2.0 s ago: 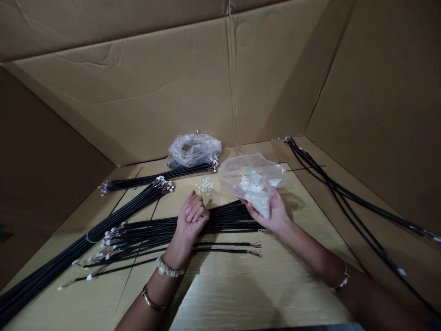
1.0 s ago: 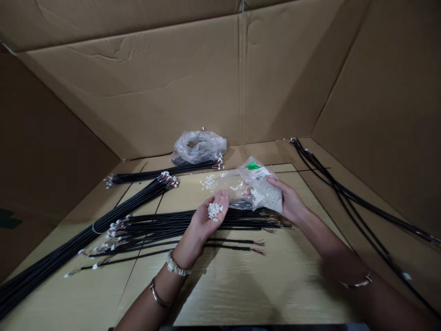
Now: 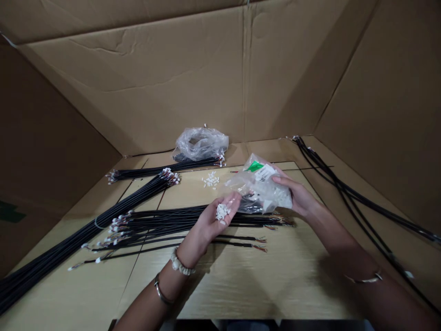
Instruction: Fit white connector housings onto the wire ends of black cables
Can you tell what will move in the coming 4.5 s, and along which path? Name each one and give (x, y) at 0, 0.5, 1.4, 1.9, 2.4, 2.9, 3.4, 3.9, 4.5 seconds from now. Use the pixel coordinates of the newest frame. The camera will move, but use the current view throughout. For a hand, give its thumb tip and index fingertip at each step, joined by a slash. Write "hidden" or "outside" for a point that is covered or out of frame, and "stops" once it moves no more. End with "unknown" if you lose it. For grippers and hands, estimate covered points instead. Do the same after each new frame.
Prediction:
clear bag of white connectors with green label: (260, 185) (266, 184) (265, 187) (269, 186) (270, 184) stops
right hand: (268, 179)/(260, 164) (272, 179)/(264, 161) (270, 182)/(261, 164) (272, 180)/(265, 162) (274, 177)/(267, 160) stops

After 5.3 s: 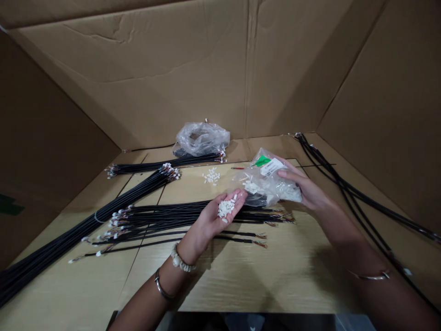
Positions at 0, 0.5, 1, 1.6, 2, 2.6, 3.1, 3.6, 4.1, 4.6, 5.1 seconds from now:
clear bag of white connectors with green label: (269, 179) (268, 180) (270, 178) (269, 178) (268, 179) (269, 177) (266, 179) (261, 183) (257, 186) (255, 187) (262, 182)
handful of white connector housings: (226, 208) (226, 208) (226, 207) (226, 208) (226, 208) (222, 207) (209, 204) (207, 207) (203, 200) (224, 225) (228, 212)
left hand: (228, 195)/(241, 190) (228, 196)/(239, 191) (227, 196)/(239, 190) (227, 195)/(240, 190) (228, 196)/(240, 190) (223, 195)/(230, 188) (211, 189)/(201, 192) (214, 188)/(203, 197) (208, 188)/(194, 189) (229, 204)/(218, 207) (237, 201)/(231, 197)
right hand: (274, 173)/(268, 156) (274, 173)/(268, 157) (274, 173)/(269, 156) (275, 173)/(270, 154) (274, 174)/(270, 155) (279, 169)/(271, 158) (278, 166)/(263, 166) (271, 173)/(256, 171) (268, 174)/(252, 173) (268, 175)/(253, 172) (277, 174)/(267, 156)

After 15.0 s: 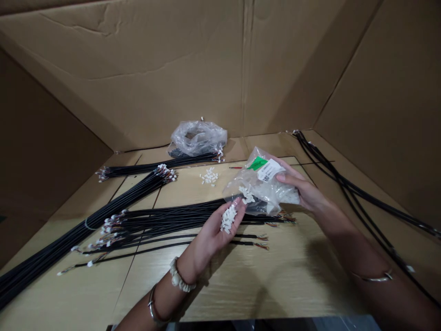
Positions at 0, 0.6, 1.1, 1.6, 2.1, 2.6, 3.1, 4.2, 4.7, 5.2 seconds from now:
clear bag of white connectors with green label: (263, 180) (264, 180) (266, 176) (266, 177) (266, 176) (265, 177) (264, 178) (269, 175) (272, 169) (284, 152)
handful of white connector housings: (229, 218) (230, 218) (229, 218) (229, 218) (229, 218) (229, 219) (230, 218) (220, 225) hidden hidden
left hand: (227, 205)/(233, 198) (231, 204)/(238, 198) (231, 215)/(237, 200) unknown
right hand: (273, 177)/(264, 157) (272, 179)/(266, 155) (277, 174)/(269, 153) (276, 175)/(268, 153) (278, 173)/(268, 154) (278, 174)/(269, 152) (275, 178)/(267, 154) (288, 167)/(279, 155) (291, 161)/(275, 155) (298, 155)/(283, 155)

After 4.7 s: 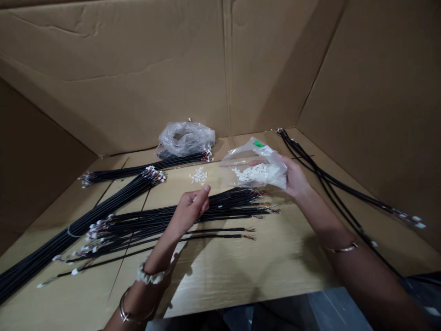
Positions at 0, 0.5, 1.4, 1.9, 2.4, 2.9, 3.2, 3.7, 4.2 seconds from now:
clear bag of white connectors with green label: (256, 165) (268, 149) (276, 146) (269, 153) (263, 163) (268, 163) stops
handful of white connector housings: hidden hidden (203, 191) (200, 201) (200, 200) (200, 199) (205, 201) (201, 204) hidden
left hand: (211, 185)/(200, 210) (225, 189)/(212, 201) (205, 177)/(198, 180) (202, 180)/(194, 188) (200, 181)/(194, 189) (196, 182)/(189, 189) (205, 184)/(199, 187) (199, 184)/(191, 194) (199, 183)/(191, 194)
right hand: (272, 156)/(259, 152) (279, 151)/(267, 151) (287, 148)/(271, 149) (284, 149)/(277, 151) (273, 157)/(274, 158) (249, 176)/(245, 164) (206, 208)/(204, 183) (224, 201)/(223, 204) (221, 207)/(218, 208)

